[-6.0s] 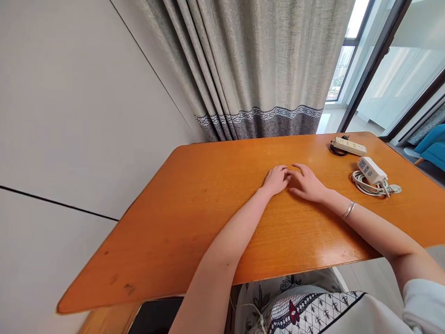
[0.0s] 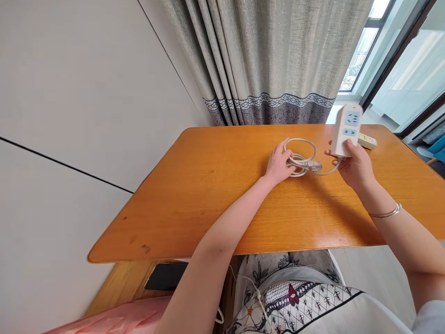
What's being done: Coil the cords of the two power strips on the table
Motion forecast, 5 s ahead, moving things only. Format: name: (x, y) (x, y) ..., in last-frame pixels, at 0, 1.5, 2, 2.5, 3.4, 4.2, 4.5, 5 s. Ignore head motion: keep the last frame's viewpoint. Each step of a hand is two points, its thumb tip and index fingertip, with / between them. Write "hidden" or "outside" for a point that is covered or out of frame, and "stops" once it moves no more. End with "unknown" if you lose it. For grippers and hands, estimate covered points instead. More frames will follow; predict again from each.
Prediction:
white power strip with white cord: (346, 130) (417, 162) (416, 162) (417, 167) stops
cream power strip with black cord: (366, 140) (366, 140) (366, 140) (352, 135) (316, 110) (392, 129) (406, 156) (397, 158)
left hand: (292, 164)/(293, 160) (124, 153)/(116, 151) (159, 159)/(152, 153) (198, 149)/(197, 143) (292, 159)/(297, 145) (220, 103)/(212, 88) (199, 123)/(196, 118) (219, 151)/(217, 143)
right hand: (345, 138)/(337, 137) (406, 164)/(411, 164) (407, 156)/(425, 161) (353, 141)/(358, 132) (305, 120)/(312, 98) (381, 140)/(394, 120) (401, 162)/(400, 149) (397, 155)/(392, 158)

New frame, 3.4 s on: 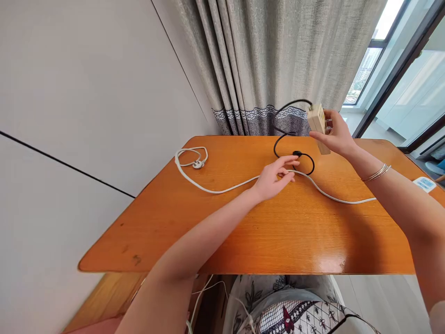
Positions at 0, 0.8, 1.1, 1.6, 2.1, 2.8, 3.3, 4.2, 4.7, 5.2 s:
white power strip with white cord: (423, 185) (423, 185) (423, 185) (423, 185) (423, 185) (441, 197) (444, 190) (354, 204) (324, 201) (293, 199)
cream power strip with black cord: (318, 126) (397, 148) (413, 175) (403, 176) (418, 171) (408, 174) (378, 175) (331, 177) (307, 181) (288, 181)
left hand: (293, 174)/(299, 159) (225, 116)/(219, 102) (204, 134)/(202, 129) (222, 161)/(221, 153) (222, 160)/(224, 154) (264, 175)/(263, 175) (268, 147)/(263, 149) (309, 193)/(307, 193) (293, 183)/(288, 191) (273, 172)/(267, 176)
right hand: (308, 134)/(316, 113) (387, 157)/(399, 137) (409, 180)/(407, 166) (404, 172)/(398, 175) (374, 161)/(369, 162) (284, 174)/(285, 175) (301, 57)/(303, 85) outside outside/(368, 11) (362, 99)/(366, 96)

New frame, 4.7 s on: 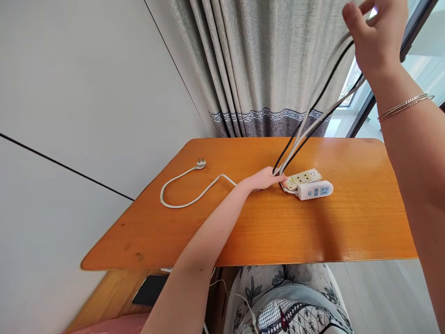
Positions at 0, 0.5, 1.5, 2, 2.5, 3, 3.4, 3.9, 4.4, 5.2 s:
white power strip with white cord: (315, 190) (288, 191) (251, 154) (257, 160) (267, 173) (271, 174) (263, 172) (263, 169) (265, 166) (279, 169)
cream power strip with black cord: (302, 179) (284, 180) (251, 156) (258, 159) (275, 169) (275, 171) (276, 172) (274, 172) (273, 169) (282, 168)
left hand: (288, 179)/(284, 187) (269, 169)/(264, 174) (232, 129)/(235, 135) (254, 128)/(253, 139) (248, 141)/(278, 155) (284, 167)/(281, 165) (276, 163)/(270, 166) (270, 168)/(263, 168) (267, 163)/(269, 158) (279, 167)/(279, 164)
right hand: (342, 7)/(347, 23) (350, 100)/(353, 97) (310, 161)/(308, 161) (272, 183)/(276, 186) (283, 137)/(279, 145) (278, 137)/(279, 136) (273, 159)/(263, 137) (277, 155)/(267, 148) (279, 153)/(278, 144) (276, 148)/(283, 139)

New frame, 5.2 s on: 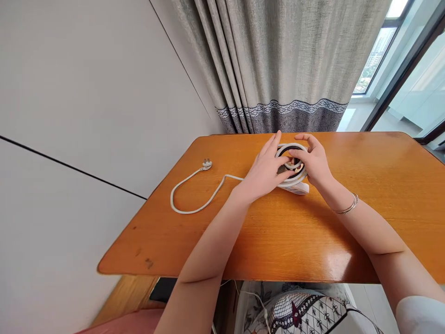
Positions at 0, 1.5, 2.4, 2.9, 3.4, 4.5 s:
white power strip with white cord: (296, 187) (282, 206) (283, 204) (278, 208) (284, 208) (292, 215)
cream power strip with black cord: (292, 167) (284, 176) (284, 184) (285, 189) (297, 185) hidden
left hand: (291, 171)/(291, 167) (287, 156)/(283, 170) (292, 198)/(296, 149) (276, 183)/(283, 161) (275, 176)/(295, 155) (301, 203)/(305, 166)
right hand: (288, 151)/(295, 139) (285, 162)/(278, 153) (295, 151)/(295, 153) (297, 162)/(291, 160) (308, 155)/(298, 153) (299, 166)/(292, 159)

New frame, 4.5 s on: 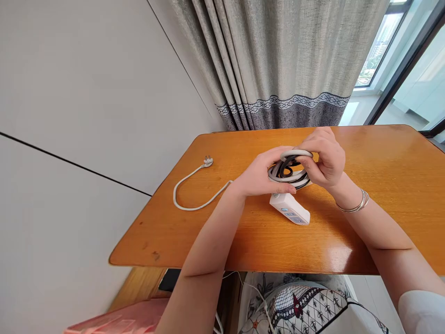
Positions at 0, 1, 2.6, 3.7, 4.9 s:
white power strip with white cord: (290, 209) (311, 181) (296, 219) (286, 174) (203, 171)
cream power strip with black cord: hidden (321, 165) hidden (274, 195) (205, 188)
left hand: (299, 197)/(303, 161) (266, 177)/(264, 170) (289, 152)/(303, 164) (288, 178)/(290, 175) (199, 168)/(196, 165)
right hand: (296, 160)/(290, 153) (389, 91)/(375, 105) (295, 152)/(290, 151) (324, 121)/(327, 128) (291, 157)/(292, 156)

